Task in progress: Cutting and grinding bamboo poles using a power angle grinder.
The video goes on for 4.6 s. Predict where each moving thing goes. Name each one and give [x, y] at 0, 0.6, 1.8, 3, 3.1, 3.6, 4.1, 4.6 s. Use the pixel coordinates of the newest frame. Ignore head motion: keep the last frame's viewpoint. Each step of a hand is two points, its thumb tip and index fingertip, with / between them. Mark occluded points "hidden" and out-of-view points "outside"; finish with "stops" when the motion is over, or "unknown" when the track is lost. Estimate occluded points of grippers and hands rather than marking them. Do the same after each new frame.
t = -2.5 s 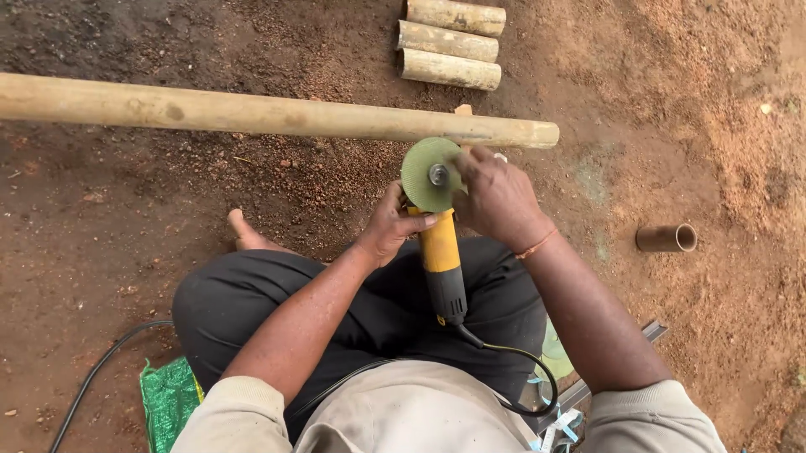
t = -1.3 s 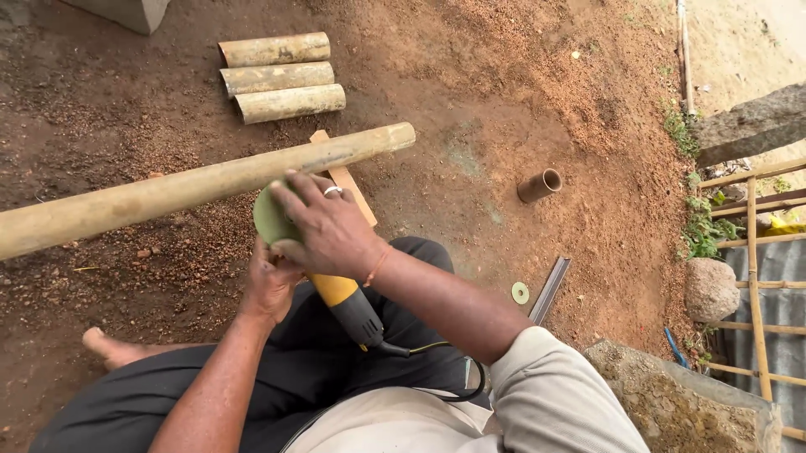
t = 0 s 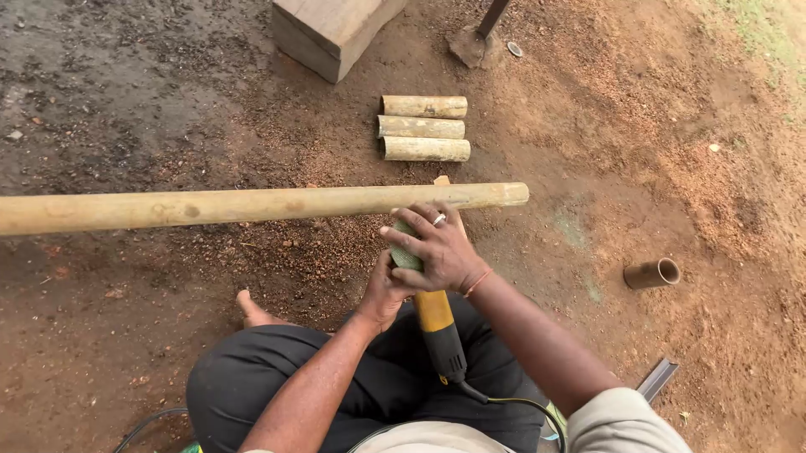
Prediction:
yellow angle grinder with green disc: [432, 306] [444, 318] [678, 274] [673, 340] [683, 338] [663, 331] [695, 306] [604, 227]
long tan pole: [258, 205] [258, 205] [258, 205] [258, 205] [258, 205] [338, 223] [415, 211] [419, 215]
left hand: [423, 283]/[411, 247] [432, 294]/[419, 246] [676, 300]/[672, 288] [621, 441]/[641, 391] [564, 373]/[590, 333] [297, 238]/[296, 214] [398, 246]/[385, 210] [385, 233]/[380, 216]
right hand: [393, 278]/[383, 231] [412, 292]/[442, 214] [674, 402]/[691, 332] [662, 351]/[636, 340] [669, 347]/[643, 337] [648, 337]/[649, 324] [676, 315]/[689, 294] [594, 252]/[617, 236]

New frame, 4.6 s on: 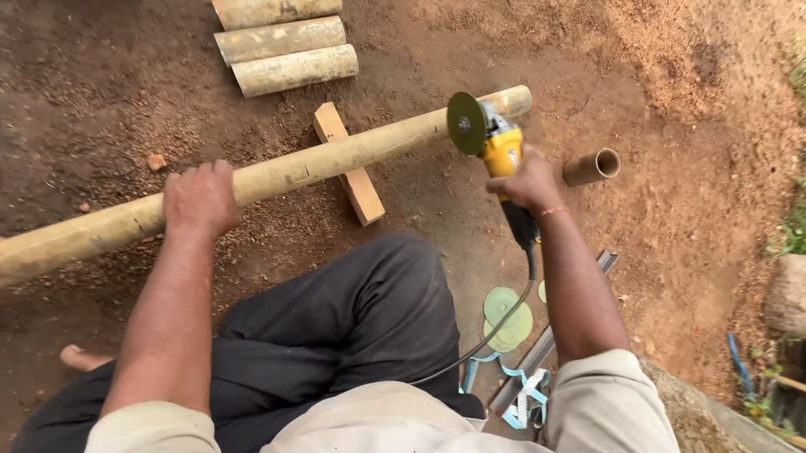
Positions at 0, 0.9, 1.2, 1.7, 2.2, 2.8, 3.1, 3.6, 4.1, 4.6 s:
yellow angle grinder with green disc: [501, 155] [484, 148] [486, 148] [486, 148] [487, 148] [484, 144] [486, 145] stops
left hand: [232, 206]/[221, 186] [233, 207]/[226, 180] [235, 206]/[227, 178] [235, 206]/[227, 178] [237, 205]/[229, 178] [238, 204]/[229, 176] [240, 203]/[231, 175] stops
right hand: [490, 189]/[518, 163] [476, 179]/[502, 151] [478, 180]/[502, 150] [478, 180]/[502, 152] [480, 181]/[501, 152] [475, 178]/[499, 151] [478, 179]/[502, 151] [480, 179]/[504, 150] stops

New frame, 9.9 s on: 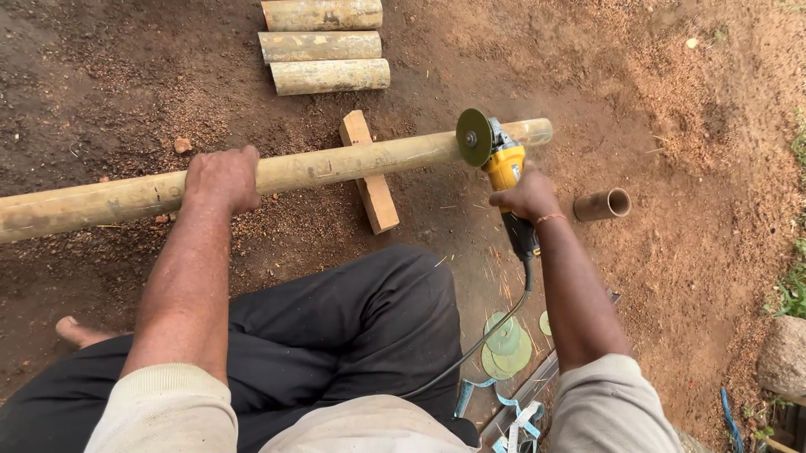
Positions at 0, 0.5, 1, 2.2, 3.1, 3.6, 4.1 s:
left hand: [248, 199]/[244, 169] [247, 208]/[241, 168] [243, 197]/[236, 171] [249, 203]/[237, 176] [250, 213]/[236, 180] [249, 217]/[241, 186] [240, 214]/[243, 186]

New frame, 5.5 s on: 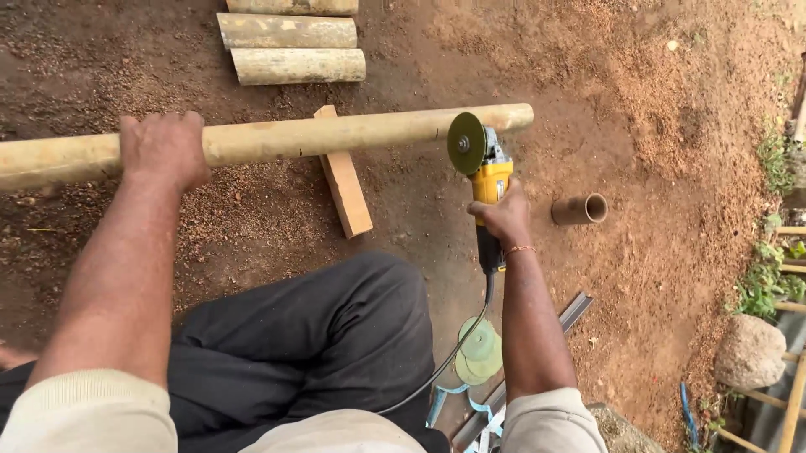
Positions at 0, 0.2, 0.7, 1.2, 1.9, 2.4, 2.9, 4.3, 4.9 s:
yellow angle grinder with green disc: [489, 181] [484, 166] [481, 162] [479, 162] [480, 157] [482, 156] [493, 157] stops
long tan pole: [262, 141] [262, 140] [260, 138] [259, 140] [259, 142] [259, 149] [266, 150] [269, 154] [273, 165]
left hand: [198, 169]/[190, 141] [198, 168]/[187, 138] [198, 172]/[183, 137] [193, 172]/[183, 135] [189, 169]/[184, 140] [204, 177]/[192, 128] [204, 165]/[202, 143] [211, 170]/[203, 140] [217, 192]/[203, 157]
right hand: [471, 205]/[497, 184] [467, 194]/[493, 172] [467, 193]/[494, 169] [466, 193]/[494, 168] [466, 188]/[495, 163] [468, 186]/[498, 163] [476, 187]/[507, 165] [475, 194]/[502, 170] [478, 193]/[507, 170]

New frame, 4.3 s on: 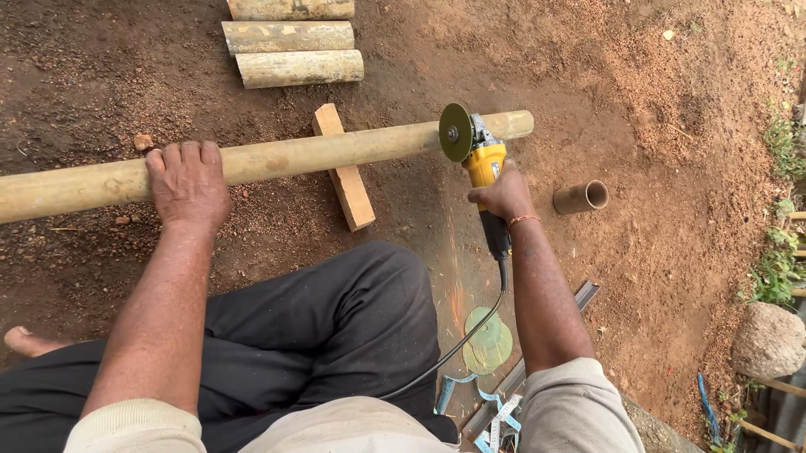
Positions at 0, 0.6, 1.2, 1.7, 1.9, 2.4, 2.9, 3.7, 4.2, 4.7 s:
long tan pole: [267, 160] [271, 171] [278, 179] [279, 182] [278, 183] [278, 181] [279, 178] [279, 174] stops
left hand: [210, 177]/[202, 147] [216, 198]/[202, 163] [223, 203]/[214, 179] [217, 195]/[213, 176] [219, 199]/[211, 180] [222, 203]/[212, 180] [225, 207]/[215, 176] [225, 208]/[219, 174] [228, 213]/[219, 174] [229, 214]/[221, 179]

